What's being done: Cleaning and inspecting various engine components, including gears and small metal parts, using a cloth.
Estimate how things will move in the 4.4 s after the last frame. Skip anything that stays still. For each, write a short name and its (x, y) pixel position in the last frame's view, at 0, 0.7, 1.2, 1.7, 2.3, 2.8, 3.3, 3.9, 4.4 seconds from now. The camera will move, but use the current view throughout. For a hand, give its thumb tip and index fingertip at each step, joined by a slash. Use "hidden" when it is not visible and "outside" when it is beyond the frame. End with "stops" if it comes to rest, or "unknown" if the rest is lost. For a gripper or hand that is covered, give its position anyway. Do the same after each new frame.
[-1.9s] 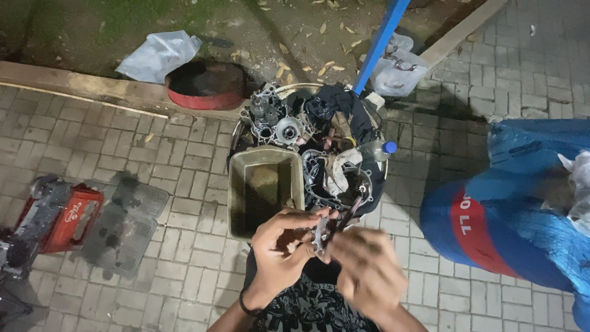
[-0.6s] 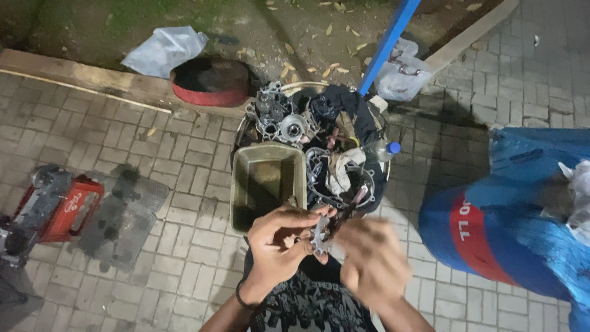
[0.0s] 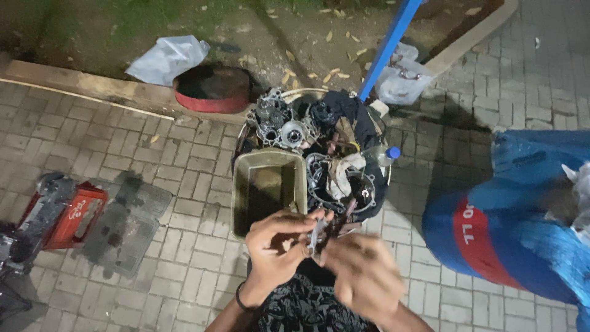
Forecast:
small metal sprocket gear: (314, 237) (319, 234) (319, 230) (315, 235) (316, 233) (322, 235) (325, 234) (327, 230) (330, 235)
folded reddish-brown abrasive cloth: (336, 231) (336, 232) (337, 227) (342, 218) (334, 230) (337, 235) (339, 228) (337, 223) (344, 211)
left hand: (319, 246)/(311, 228) (323, 238)/(314, 226) (323, 230)/(315, 223) (319, 234)/(307, 225) (323, 236)/(312, 228) (326, 236)/(322, 227) (326, 234)/(319, 234) (324, 228)/(323, 225) (327, 237)/(326, 234)
right hand: (341, 274)/(323, 257) (336, 280)/(327, 258) (337, 276)/(326, 255) (347, 261)/(330, 247) (338, 285)/(325, 259) (328, 283)/(320, 265) (346, 267)/(331, 254) (348, 238)/(334, 228) (356, 240)/(346, 233)

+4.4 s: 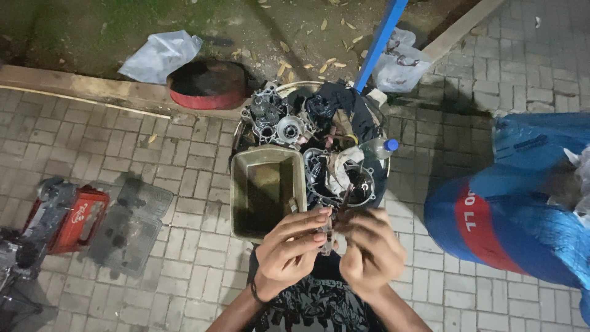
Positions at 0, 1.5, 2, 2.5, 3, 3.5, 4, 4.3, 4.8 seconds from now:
small metal sprocket gear: (327, 236) (332, 237) (335, 229) (330, 225) (334, 226) (330, 232) stops
folded reddish-brown abrasive cloth: (341, 210) (342, 228) (360, 206) (360, 216) (358, 215) (359, 220) (346, 235) stops
left hand: (325, 238)/(322, 236) (332, 235)/(330, 233) (345, 243)/(334, 215) (335, 230)/(331, 209) (334, 228)/(334, 219) (330, 230)/(329, 226) (326, 230)/(331, 227) (328, 230)/(331, 226) (330, 233)/(333, 229)
right hand: (354, 240)/(344, 232) (355, 270)/(339, 259) (370, 211)/(371, 213) (367, 217)/(365, 214) (364, 227)/(354, 223) (361, 250)/(347, 240) (361, 241)/(347, 245) (364, 247)/(343, 242) (367, 252)/(346, 249)

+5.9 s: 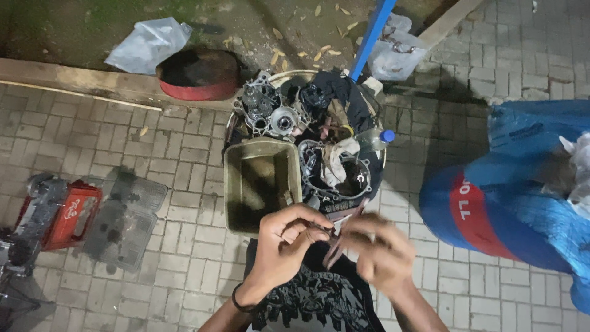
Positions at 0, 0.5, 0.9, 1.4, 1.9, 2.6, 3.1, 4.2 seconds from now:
small metal sprocket gear: (323, 231) (322, 231) (322, 227) (322, 230) (321, 224) (318, 229) (321, 224) (322, 220)
left hand: (323, 229)/(329, 226) (328, 230)/(326, 221) (329, 231)/(325, 220) (333, 231)/(330, 222) (328, 227)/(325, 218) (322, 226)/(322, 224) (320, 221)/(313, 215) (318, 217)/(314, 212)
right hand: (362, 260)/(340, 241) (349, 257)/(341, 241) (361, 247)/(344, 236) (358, 255)/(341, 243) (370, 223)/(356, 230) (352, 257)/(335, 244) (366, 226)/(355, 223) (341, 244)/(336, 236)

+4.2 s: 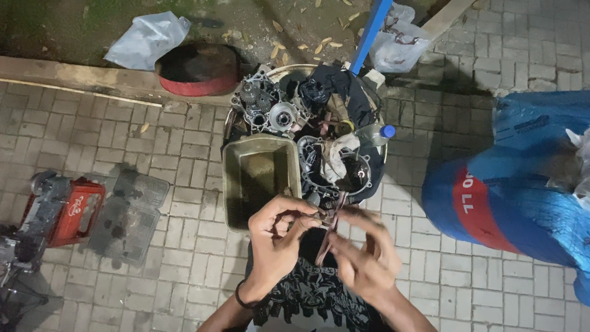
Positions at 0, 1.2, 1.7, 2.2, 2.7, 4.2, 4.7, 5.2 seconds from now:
small metal sprocket gear: (319, 219) (316, 220) (312, 223) (309, 222) (312, 218) (316, 222) (312, 223) (308, 225)
folded reddish-brown abrasive cloth: (330, 231) (325, 238) (325, 233) (350, 205) (324, 227) (327, 226) (328, 218) (320, 227)
left hand: (315, 217)/(311, 212) (309, 217)/(306, 215) (301, 218)/(301, 217) (304, 218)/(299, 213) (307, 214)/(302, 209) (308, 217)/(306, 216) (305, 220)/(302, 216) (300, 219)/(302, 215)
right hand: (338, 245)/(333, 236) (326, 260)/(327, 248) (325, 255)/(326, 245) (361, 221)/(362, 216) (316, 274)/(330, 230) (311, 262)/(323, 243) (312, 253)/(322, 236) (304, 268)/(317, 250)

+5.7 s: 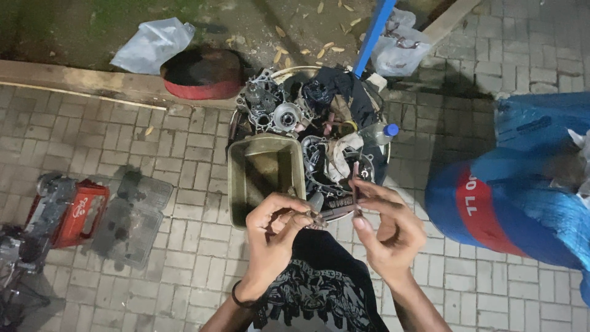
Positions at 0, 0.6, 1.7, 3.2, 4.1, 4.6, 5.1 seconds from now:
folded reddish-brown abrasive cloth: (356, 190) (337, 210) (339, 213) (337, 217) (335, 211) (339, 203) (338, 206)
left hand: (309, 214)/(305, 210) (317, 211)/(305, 204) (313, 212)/(308, 205) (320, 220)/(307, 209) (317, 214)/(314, 208) stops
right hand: (356, 217)/(361, 205) (321, 243)/(334, 221) (323, 247)/(336, 226) (320, 256)/(334, 235) (319, 244)/(332, 226) (320, 235)/(334, 217) (318, 238)/(333, 224)

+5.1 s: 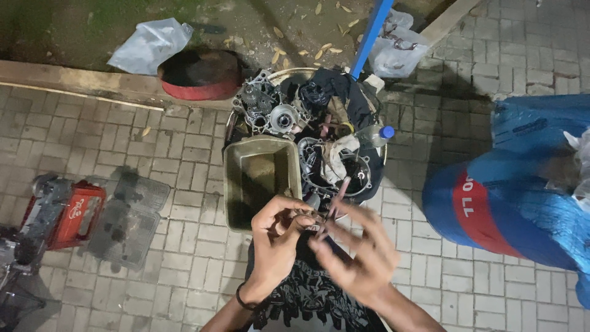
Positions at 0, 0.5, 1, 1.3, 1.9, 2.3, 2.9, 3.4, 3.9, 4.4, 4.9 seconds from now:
small metal sprocket gear: (313, 221) (315, 219) (317, 221) (312, 219) (311, 224) (306, 209) (317, 213) (317, 211) (315, 211) (313, 214) (315, 218)
folded reddish-brown abrasive cloth: (333, 209) (328, 218) (331, 222) (336, 211) (323, 226) (350, 200) (334, 213) (330, 214) (334, 206) stops
left hand: (308, 218)/(307, 210) (311, 214)/(308, 209) (316, 219)/(313, 214) (311, 216)/(305, 213) (308, 220)/(303, 216) (299, 208)/(296, 200) (315, 210)/(308, 204) (309, 208)/(305, 201) (311, 210)/(302, 203) stops
right hand: (313, 242)/(327, 227) (310, 252)/(326, 231) (316, 258)/(331, 236) (318, 243)/(335, 227) (308, 267)/(321, 245) (362, 216)/(358, 207) (323, 246)/(333, 227) (317, 249)/(328, 229) (321, 239)/(331, 222) stops

